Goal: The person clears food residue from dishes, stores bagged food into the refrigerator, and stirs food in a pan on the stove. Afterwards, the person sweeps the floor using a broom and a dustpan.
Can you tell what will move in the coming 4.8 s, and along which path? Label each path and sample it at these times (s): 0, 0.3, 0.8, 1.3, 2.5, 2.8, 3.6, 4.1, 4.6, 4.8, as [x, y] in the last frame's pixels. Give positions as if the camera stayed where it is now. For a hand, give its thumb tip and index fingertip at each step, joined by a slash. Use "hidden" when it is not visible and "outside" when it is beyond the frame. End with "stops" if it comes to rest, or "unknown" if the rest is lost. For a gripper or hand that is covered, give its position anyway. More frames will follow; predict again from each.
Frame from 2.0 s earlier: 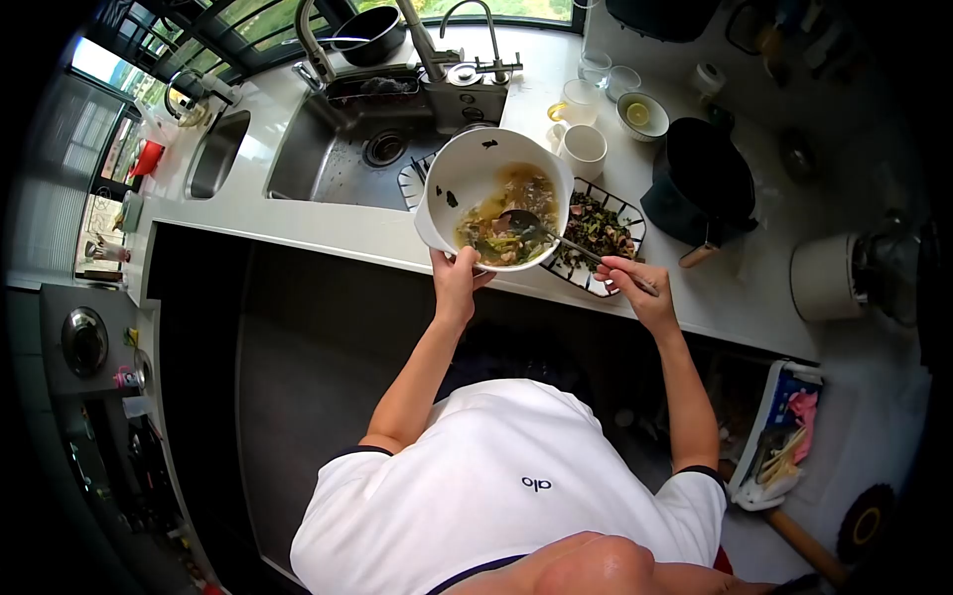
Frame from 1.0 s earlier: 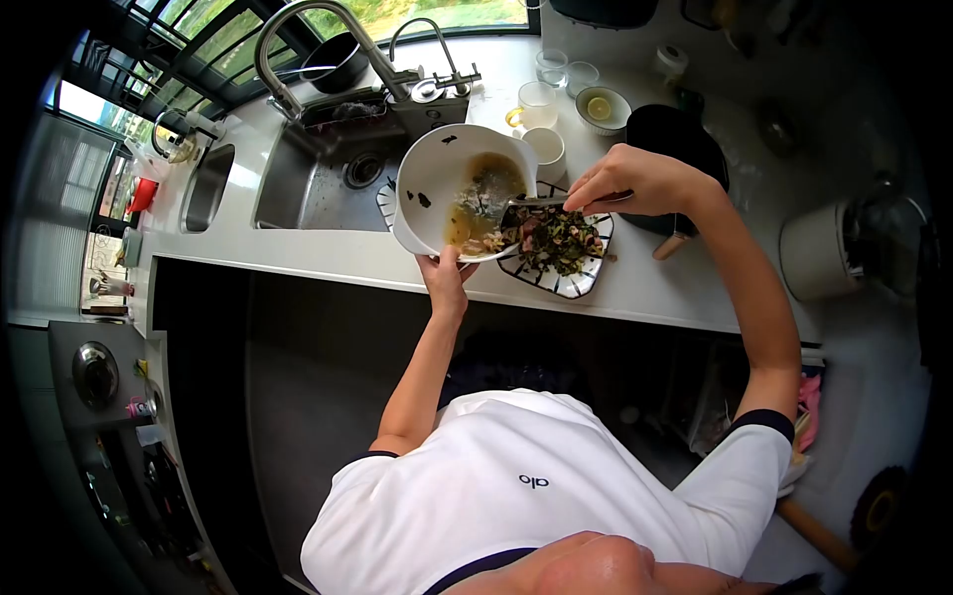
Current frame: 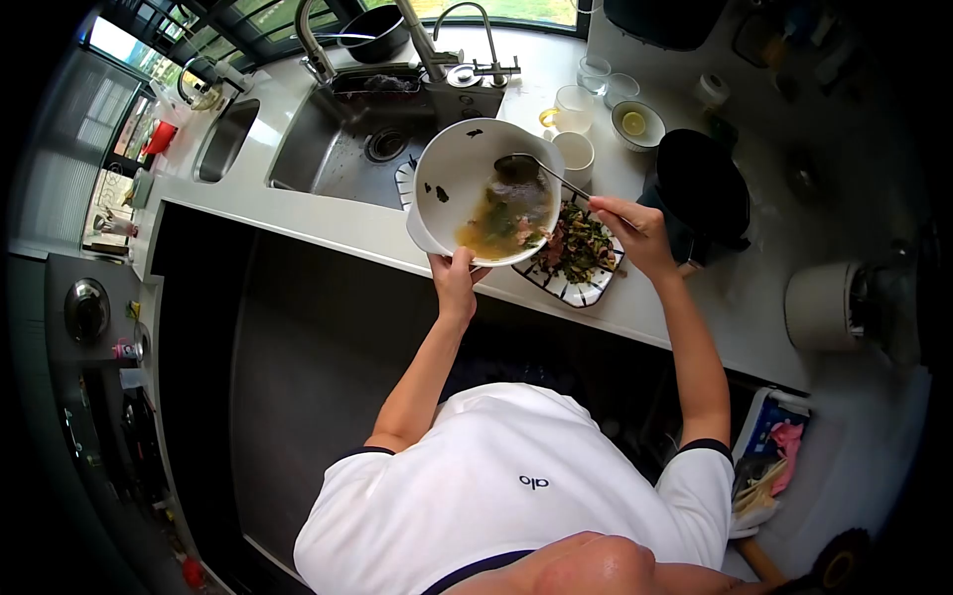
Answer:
white two-handled bowl: [485, 192] [483, 192] [483, 193] [491, 193] [486, 194] [487, 194] [490, 192] [495, 192] [482, 189] [463, 188]
metal ladle: [569, 186] [572, 212] [562, 230] [593, 235] [580, 190] [581, 219] [567, 242] [597, 244] [640, 235] [644, 216]
left hand: [467, 251]/[449, 231] [464, 251]/[447, 232] [466, 252]/[448, 232] [474, 252]/[457, 230] [466, 252]/[451, 232] [468, 252]/[452, 232] [471, 252]/[455, 230] [473, 250]/[457, 228] [461, 246]/[445, 223] [439, 241]/[436, 222]
right hand: [601, 214]/[595, 199] [618, 225]/[607, 218] [610, 236]/[595, 232] [640, 253]/[628, 241] [619, 218]/[612, 205] [624, 237]/[612, 228] [618, 248]/[602, 243] [652, 263]/[639, 249] [690, 273]/[683, 260] [706, 239]/[690, 231]

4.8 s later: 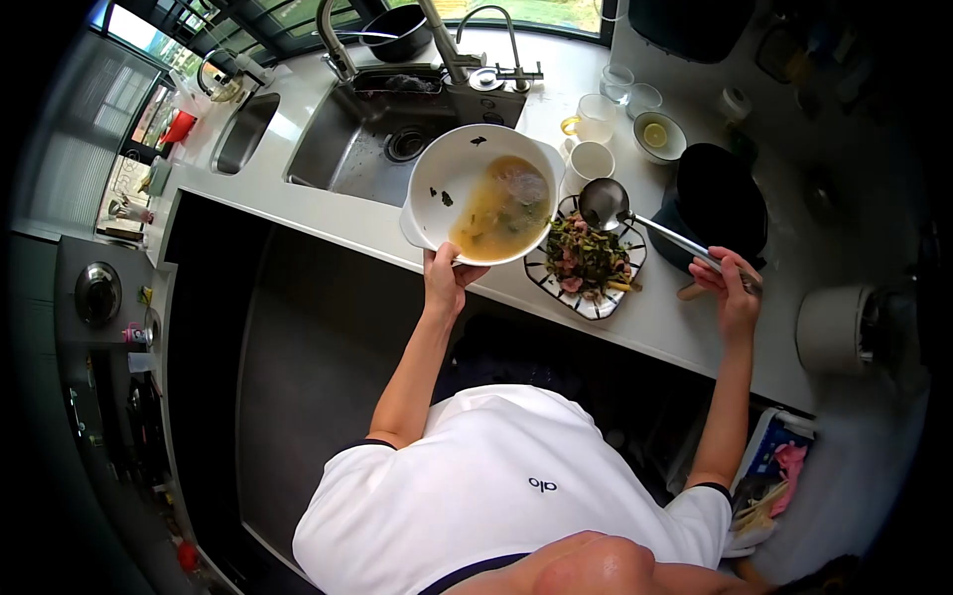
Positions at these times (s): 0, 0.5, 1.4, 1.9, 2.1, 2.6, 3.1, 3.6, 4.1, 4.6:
white two-handled bowl: [482, 193] [403, 152] [361, 132] [373, 140] [372, 155] [370, 178] [371, 155] stops
metal ladle: [663, 232] [435, 153] [384, 143] [388, 146] [384, 150] [382, 174] [383, 159] stops
square white plate with black stripes: [585, 259] [585, 259] [585, 259] [585, 259] [585, 259] [585, 259] [585, 259] [590, 269] [617, 324] [666, 372]
leftover greens and meat: [587, 254] [587, 254] [587, 254] [587, 254] [587, 254] [587, 254] [587, 254] [593, 270] [618, 321] [667, 372]
white rice paddle: hidden hidden hidden hidden hidden hidden hidden hidden [835, 320] [842, 361]
left hand: [457, 246]/[454, 227] [361, 183]/[378, 178] [342, 114]/[340, 122] [359, 114]/[354, 115] [335, 149]/[340, 154] [342, 181]/[347, 181] [373, 129]/[373, 118] [625, 224]/[636, 216] [773, 269]/[780, 279] [785, 354]/[785, 353]
right hand: [724, 258]/[708, 249] [456, 137]/[448, 146] [391, 137]/[392, 141] [393, 141]/[392, 143] [397, 143]/[394, 147] [385, 174]/[394, 172] [580, 302]/[602, 308] [602, 302]/[599, 303] [635, 370]/[628, 369] [663, 421]/[661, 415]

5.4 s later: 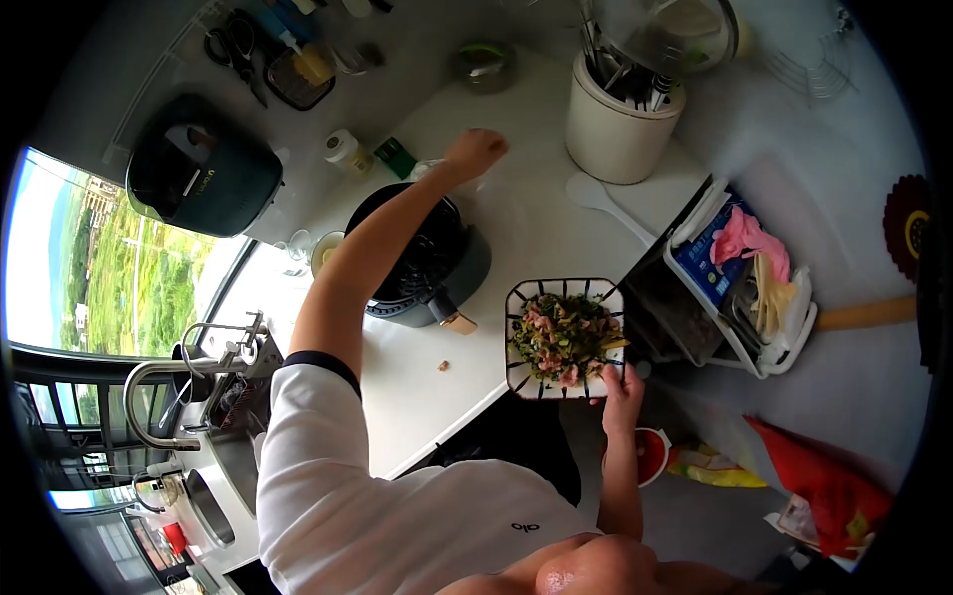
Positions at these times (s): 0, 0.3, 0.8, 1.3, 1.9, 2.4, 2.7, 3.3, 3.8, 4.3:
square white plate with black stripes: [566, 338] [575, 330] [578, 294] [581, 248] [594, 246] [559, 186] [489, 145] [514, 124] [604, 283] [491, 367]
leftover greens and meat: [564, 336] [575, 329] [575, 291] [581, 248] [593, 246] [558, 188] [497, 159] [491, 205] stops
clear plastic bag: [465, 167] [488, 169] [504, 163] [502, 171] [504, 171] [496, 170] [494, 158] [480, 166] [499, 160] [499, 160]
left hand: [502, 148]/[503, 147] [574, 173]/[567, 147] [505, 195]/[505, 195] [506, 187]/[498, 183] [526, 194]/[517, 189] [527, 167]/[526, 184] [440, 123]/[457, 131] [420, 128]/[436, 132] [393, 312]/[380, 309] [437, 377]/[433, 375]
right hand: [610, 364]/[603, 360] [618, 358]/[612, 357] [629, 320]/[621, 315] [637, 273]/[628, 274] [643, 273]/[634, 274] [582, 204]/[580, 199] [525, 164]/[529, 150] [562, 120]/[562, 109] [650, 323]/[647, 313] [521, 411]/[521, 398]

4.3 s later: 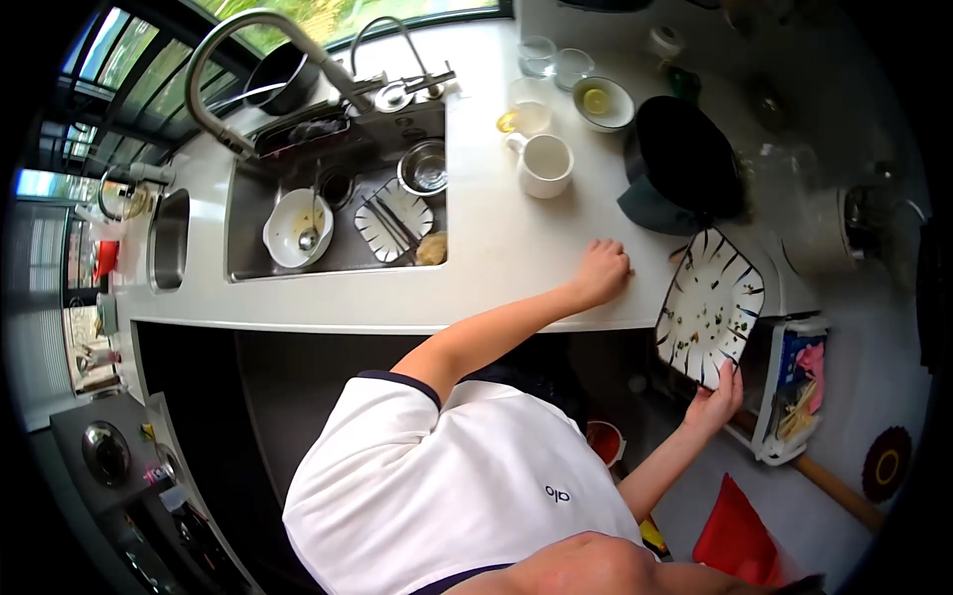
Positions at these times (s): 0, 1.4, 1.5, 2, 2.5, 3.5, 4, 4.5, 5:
square white plate with black stripes: [709, 308] [390, 220] [393, 211] [393, 211] [393, 211] hidden hidden hidden hidden
leftover greens and meat: [737, 198] [737, 198] [737, 198] [737, 198] [737, 198] [737, 198] [737, 198] [757, 208] [769, 314]
clear plastic bag: [777, 186] [777, 186] [777, 186] [777, 186] [777, 186] [777, 186] [777, 186] [802, 200] [841, 338]
small meat scrap: [630, 272] [529, 179] [675, 173] hidden hidden hidden hidden hidden hidden
lemon slice: [596, 101] [596, 101] [596, 101] [596, 101] [638, 240] [651, 486] hidden hidden hidden
left hand: [626, 276]/[621, 271] [522, 185]/[519, 179] [669, 178]/[665, 171] [782, 143]/[774, 127] [614, 107]/[604, 85] [679, 486]/[691, 476] [781, 237]/[798, 171] [802, 197]/[802, 190] [872, 381]/[877, 373]
right hand: [732, 359]/[729, 349] [455, 246]/[452, 233] [547, 255]/[537, 240] [759, 304]/[756, 296] [749, 277]/[747, 266] [661, 504]/[667, 498] [732, 407]/[742, 409] [831, 222]/[833, 213] [792, 313]/[839, 318]

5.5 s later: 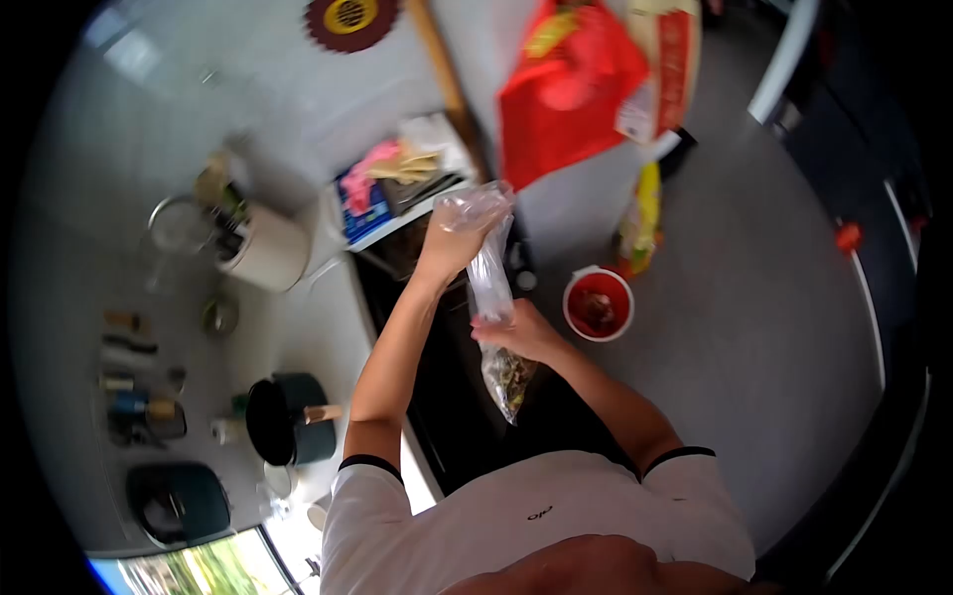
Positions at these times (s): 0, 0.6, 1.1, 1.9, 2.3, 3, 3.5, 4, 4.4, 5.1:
leftover greens and meat: [509, 378] [773, 225] [837, 241] [850, 164] [851, 142] [852, 132] [861, 142] [860, 129] [845, 115] [846, 125]
clear plastic bag: [494, 305] [803, 237] [855, 225] [857, 158] [857, 130] [860, 126] [867, 134] [867, 124] [851, 109] [848, 114]
gray refrigerator door: hidden hidden [833, 91] [833, 91] [833, 91] [833, 91] [836, 76] [829, 57] [806, 19] [873, 89]
left hand: [506, 208]/[505, 203] [784, 285]/[791, 295] [856, 203]/[855, 206] [853, 144]/[855, 140] [859, 124]/[863, 123] [861, 112]/[862, 112] [847, 100]/[852, 111] [836, 89]/[839, 99] [815, 54]/[819, 62] [826, 88]/[828, 99]
right hand: [479, 339]/[481, 318] [832, 224]/[828, 232] [869, 205]/[870, 207] [856, 153]/[855, 152] [861, 129]/[860, 128] [863, 124]/[864, 127] [872, 133]/[873, 137] [871, 124]/[872, 127] [857, 108]/[856, 112] [855, 114]/[853, 114]

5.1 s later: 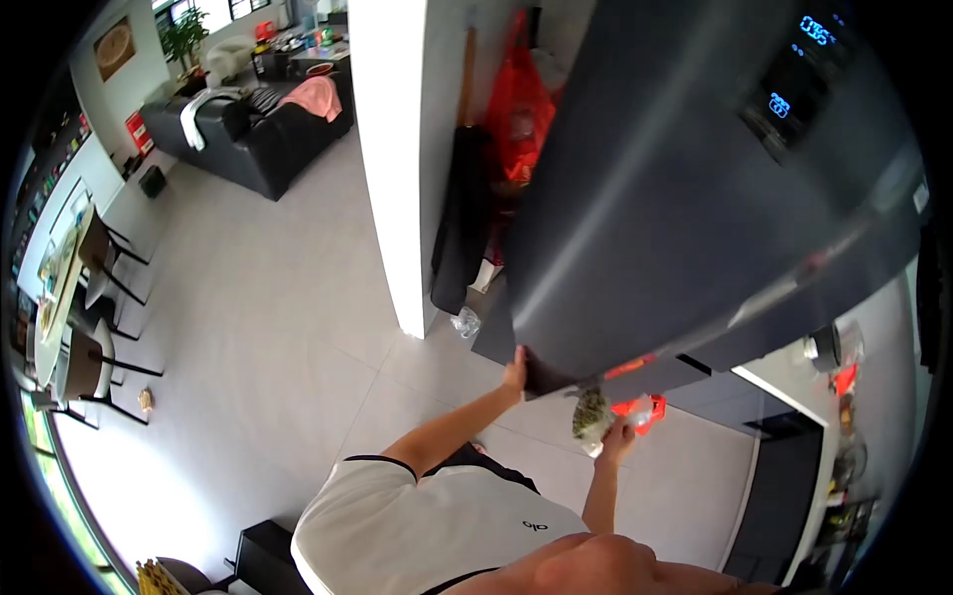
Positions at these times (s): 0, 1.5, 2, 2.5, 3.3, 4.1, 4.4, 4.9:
leftover greens and meat: [591, 415] [555, 392] [524, 452] [602, 507] [682, 487] [708, 436] [699, 412] [688, 436]
clear plastic bag: [599, 416] [564, 399] [538, 449] [616, 513] [693, 486] [719, 423] [707, 403] [698, 434]
gray refrigerator door: [700, 193] [676, 284] [676, 284] [676, 284] [739, 213] [797, 341] [784, 356] [784, 356]
red plastic bag: hidden [513, 181] [549, 390] [608, 450] [684, 433] [684, 435] [669, 431] [622, 416]
left hand: [519, 345]/[530, 360] [487, 187]/[478, 171] [508, 392]/[534, 347] [516, 362]/[527, 351] [676, 344]/[676, 332] [688, 438]/[701, 404] [656, 407]/[647, 395] [650, 370]/[648, 356]
right hand: [621, 417]/[614, 425] [584, 407]/[576, 424] [569, 435]/[573, 421] [642, 514]/[646, 507] [704, 484]/[702, 483] [726, 410]/[720, 409] [720, 389]/[714, 392] [719, 422]/[712, 424]

